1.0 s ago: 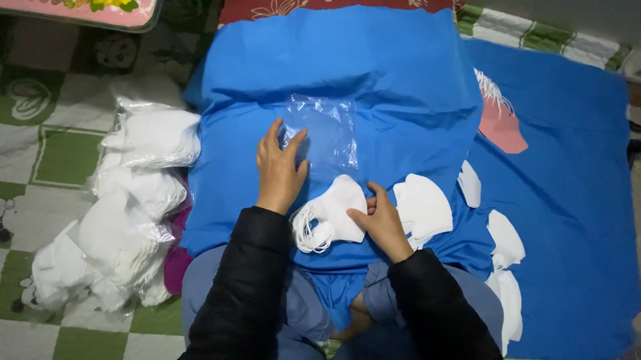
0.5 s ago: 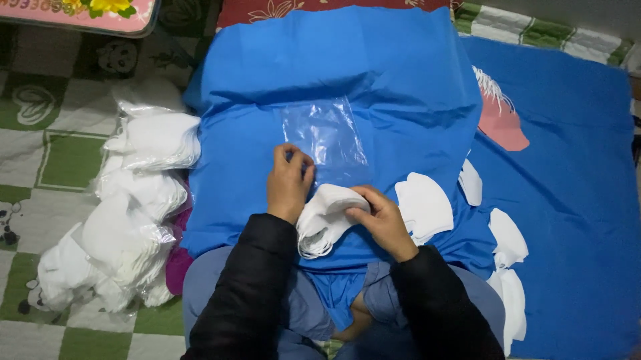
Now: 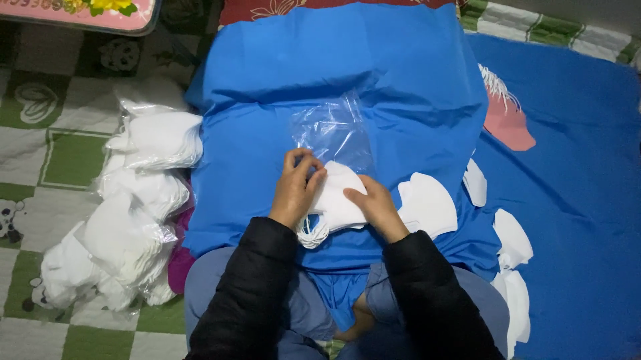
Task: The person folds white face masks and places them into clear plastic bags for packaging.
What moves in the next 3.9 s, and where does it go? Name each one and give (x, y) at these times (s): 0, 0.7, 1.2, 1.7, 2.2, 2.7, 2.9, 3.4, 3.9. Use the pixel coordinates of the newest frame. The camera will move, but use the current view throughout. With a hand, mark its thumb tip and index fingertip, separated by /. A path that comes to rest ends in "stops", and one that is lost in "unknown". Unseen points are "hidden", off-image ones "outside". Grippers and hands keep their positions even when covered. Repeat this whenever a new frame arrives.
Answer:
stack of white face masks: (335, 198) (329, 191) (332, 172) (329, 167) (348, 188) (345, 174) (348, 173) (345, 172) (343, 159)
clear plastic bag: (332, 137) (325, 134) (314, 128) (311, 131) (335, 154) (333, 149) (338, 148) (340, 162) (341, 160)
left hand: (323, 172)/(318, 174) (320, 178)/(315, 175) (303, 169)/(304, 166) (301, 175)/(283, 155) (331, 204)/(334, 201) (335, 206)/(333, 201) (340, 205)/(343, 194) (343, 214)/(347, 203) (342, 216)/(346, 202)
right hand: (343, 191)/(349, 178) (343, 230)/(331, 176) (359, 174)/(335, 152) (355, 174)/(324, 147) (371, 194)/(349, 168) (361, 181)/(341, 155) (366, 182)/(344, 158) (363, 179)/(344, 156) (351, 178)/(334, 154)

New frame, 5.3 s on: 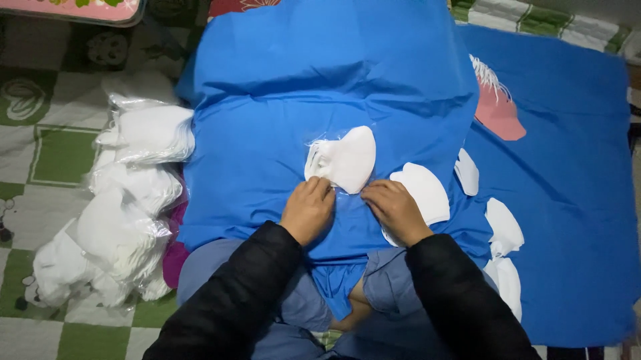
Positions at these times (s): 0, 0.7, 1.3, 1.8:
stack of white face masks: (344, 160) (338, 164) (344, 167) (116, 158)
clear plastic bag: (342, 162) (336, 165) (342, 167) (114, 160)
left hand: (332, 196)/(334, 190) (315, 185)/(306, 189) (325, 196)/(320, 181) (124, 200)/(120, 203)
right hand: (367, 201)/(361, 195) (361, 186)/(372, 170) (368, 180)/(369, 183) (358, 246)/(362, 242)

